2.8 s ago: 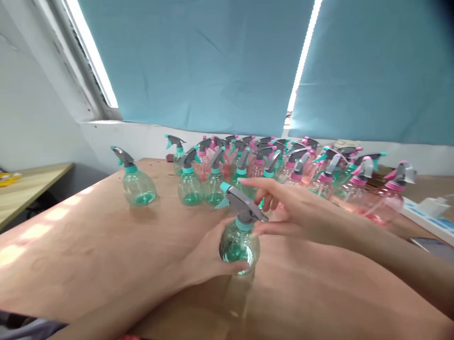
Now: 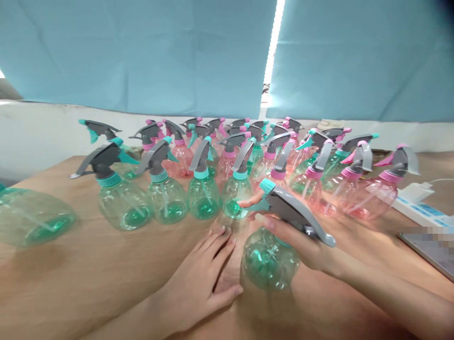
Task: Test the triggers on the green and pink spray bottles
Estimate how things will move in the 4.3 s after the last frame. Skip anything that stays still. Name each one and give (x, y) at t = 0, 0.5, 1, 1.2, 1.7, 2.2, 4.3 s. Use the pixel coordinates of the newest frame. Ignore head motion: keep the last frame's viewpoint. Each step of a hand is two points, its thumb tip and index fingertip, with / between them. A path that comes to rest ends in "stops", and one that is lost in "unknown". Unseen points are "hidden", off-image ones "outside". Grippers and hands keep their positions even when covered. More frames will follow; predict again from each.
right hand: (260, 220)/(251, 215) (258, 220)/(249, 211) (259, 220)/(246, 213) (259, 219)/(252, 218) (260, 216)/(267, 229) (264, 214)/(280, 236) (261, 230)/(261, 236)

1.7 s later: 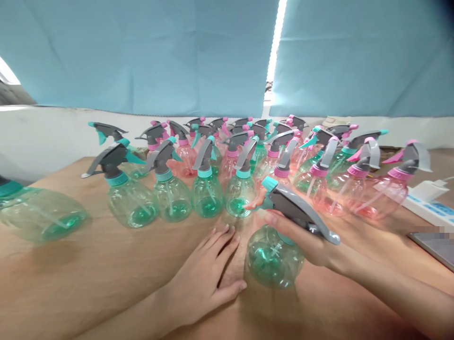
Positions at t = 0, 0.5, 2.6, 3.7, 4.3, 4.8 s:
right hand: (262, 213)/(270, 226) (267, 211)/(283, 232) (264, 227)/(264, 233) (259, 226)/(241, 196) (253, 237)/(244, 196) (259, 234)/(245, 198)

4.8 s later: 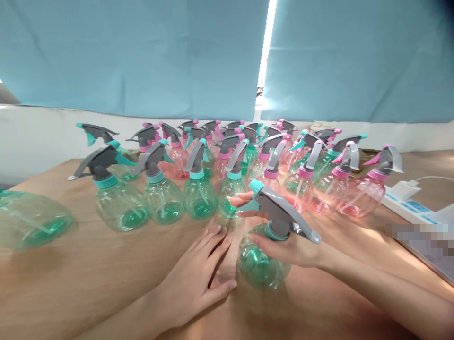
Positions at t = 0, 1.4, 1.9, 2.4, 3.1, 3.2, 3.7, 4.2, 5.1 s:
green spray bottle: (267, 246) (269, 248) (267, 248) (264, 255) (48, 255) (47, 246) (54, 226) (67, 215) (69, 207)
left hand: (235, 285)/(231, 242) (235, 282)/(230, 240) (234, 281)/(232, 241) (228, 287)/(225, 247) outside/(54, 310) outside/(53, 313) (50, 329)/(75, 289) (62, 310)/(84, 277) (46, 262)/(52, 255)
right hand: (248, 234)/(234, 200) (262, 237)/(251, 232) (245, 238)/(237, 199) (261, 275)/(250, 231) outside/(65, 225) outside/(65, 218) (13, 245)/(67, 201) (33, 227)/(79, 193) (95, 214)/(128, 190)

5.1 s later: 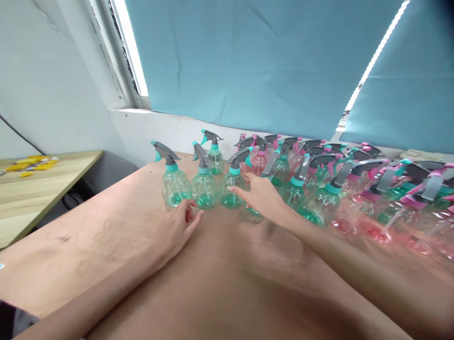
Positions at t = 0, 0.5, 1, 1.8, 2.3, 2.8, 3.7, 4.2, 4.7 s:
green spray bottle: (233, 183) (233, 184) (232, 187) (293, 245) (370, 266) (377, 263) (395, 249) (389, 250) (393, 250)
left hand: (200, 211)/(195, 208) (216, 189)/(193, 177) (212, 188)/(195, 176) unknown
right hand: (232, 188)/(242, 176) (225, 179)/(240, 164) (224, 183)/(238, 167) (298, 250)/(288, 237) (371, 262)/(373, 252) (381, 232)/(386, 246) (393, 231)/(393, 232) (388, 236)/(408, 241) (390, 237)/(404, 238)

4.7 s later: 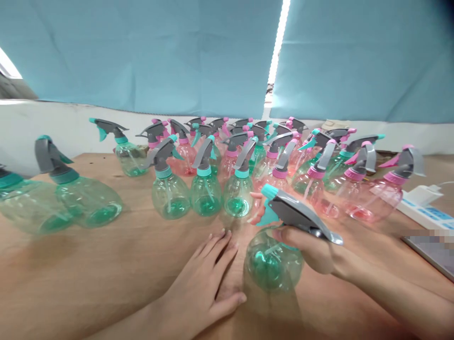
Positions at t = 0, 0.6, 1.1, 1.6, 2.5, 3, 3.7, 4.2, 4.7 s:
right hand: (271, 235)/(282, 233) (270, 229)/(246, 211) (267, 226)/(245, 207) (267, 230)/(250, 216) (270, 228)/(254, 222) unknown

